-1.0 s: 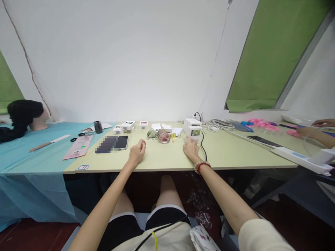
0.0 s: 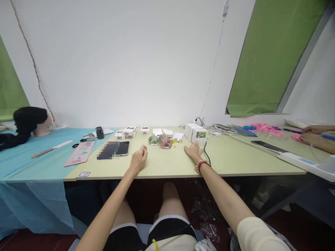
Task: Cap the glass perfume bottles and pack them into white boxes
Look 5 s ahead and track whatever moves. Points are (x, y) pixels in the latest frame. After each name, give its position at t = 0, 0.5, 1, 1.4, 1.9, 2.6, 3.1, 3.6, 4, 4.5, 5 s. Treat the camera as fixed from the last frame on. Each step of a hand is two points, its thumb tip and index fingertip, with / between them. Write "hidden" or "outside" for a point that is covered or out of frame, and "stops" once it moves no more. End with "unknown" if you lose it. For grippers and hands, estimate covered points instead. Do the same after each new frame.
pink glass perfume bottle: (165, 144) (165, 144) (165, 144) (165, 144) (165, 144) (158, 148) (152, 149) stops
small gold spray nozzle: (174, 146) (174, 146) (174, 146) (174, 146) (174, 146) (174, 146) (174, 146) (171, 146) (168, 146) (160, 145) (158, 140)
left hand: (146, 151)/(148, 152) (146, 151)/(148, 153) (146, 151)/(148, 153) (145, 150)/(146, 153) (148, 152)/(148, 152) (151, 153)/(149, 147) stops
right hand: (187, 146)/(194, 143) (190, 145)/(200, 139) (189, 146)/(196, 141) (189, 148)/(189, 149) (171, 147)/(177, 138) (156, 152)/(158, 145) (155, 153)/(156, 146) (167, 146)/(167, 145) (167, 149)/(165, 149) (159, 153)/(159, 145) (160, 142)/(159, 140)

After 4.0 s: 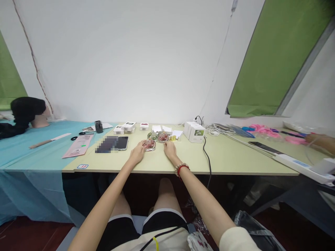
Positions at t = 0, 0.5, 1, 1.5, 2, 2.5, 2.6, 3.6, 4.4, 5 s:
small gold spray nozzle: (166, 143) (158, 142) (157, 137) (153, 138) stops
right hand: (165, 145)/(163, 145) (157, 149)/(158, 141) (159, 139)/(157, 137) (155, 139)/(152, 136) (153, 139)/(151, 138) (155, 139)/(153, 134) (155, 138)/(152, 135) (152, 142)/(153, 136) (153, 139)/(152, 137) (153, 139)/(152, 137)

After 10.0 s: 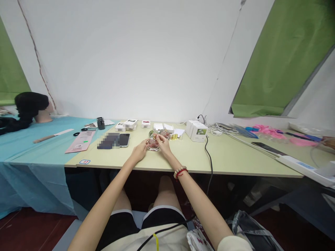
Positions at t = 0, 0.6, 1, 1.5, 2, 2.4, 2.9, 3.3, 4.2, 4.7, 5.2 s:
right hand: (157, 136)/(153, 135) (156, 137)/(153, 135) (156, 137)/(154, 134) (158, 136)/(156, 132) (170, 143)/(171, 135) (169, 142)/(173, 133) (169, 141)/(173, 134) (168, 141)/(172, 134) (165, 140)/(173, 134) (164, 140)/(173, 133) (176, 140)/(175, 138)

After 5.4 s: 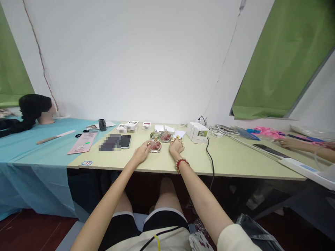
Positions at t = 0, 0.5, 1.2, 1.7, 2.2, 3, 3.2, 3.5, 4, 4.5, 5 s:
gold perfume cap: (174, 139) (175, 138) (161, 135) (156, 137) (156, 137) (156, 138) (156, 138) (156, 139) (155, 139) (153, 139) (153, 141)
left hand: (151, 146)/(152, 142) (151, 146)/(152, 143) (150, 146)/(152, 142) (150, 146)/(152, 141) (150, 146)/(152, 142) (150, 146)/(153, 142) (150, 146)/(153, 142) (150, 146)/(153, 142) (151, 148)/(152, 143) (151, 150)/(149, 144) (154, 153)/(149, 147)
right hand: (174, 143)/(175, 141) (175, 139)/(178, 138) (161, 136)/(162, 133) (159, 137)/(156, 132) (158, 138)/(155, 132) (159, 138)/(155, 136) (159, 138)/(155, 136) (158, 138)/(154, 137) (152, 146)/(153, 136) (149, 148)/(153, 138) (148, 150)/(153, 147)

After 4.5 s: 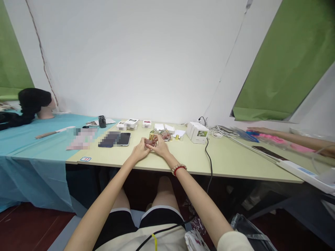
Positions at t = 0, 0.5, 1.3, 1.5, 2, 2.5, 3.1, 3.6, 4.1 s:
pink glass perfume bottle: (151, 144) (151, 145) (151, 143) (152, 142) (156, 142) (164, 139) (168, 144) stops
gold perfume cap: (152, 137) (152, 139) (154, 137) (155, 137) (158, 136) (167, 135) (171, 138) (169, 139) (168, 140)
left hand: (151, 148)/(148, 142) (154, 151)/(148, 146) (150, 147)/(148, 139) (148, 146)/(146, 137) (147, 146)/(146, 137) (147, 147)/(148, 139) (139, 130)/(140, 128) (146, 131)/(147, 126) (149, 131)/(149, 125)
right hand: (148, 146)/(153, 136) (147, 148)/(153, 145) (152, 145)/(153, 136) (152, 145)/(154, 135) (154, 144)/(157, 133) (164, 142)/(167, 134) (170, 146)/(168, 140) (170, 149)/(167, 143) (168, 149)/(165, 142)

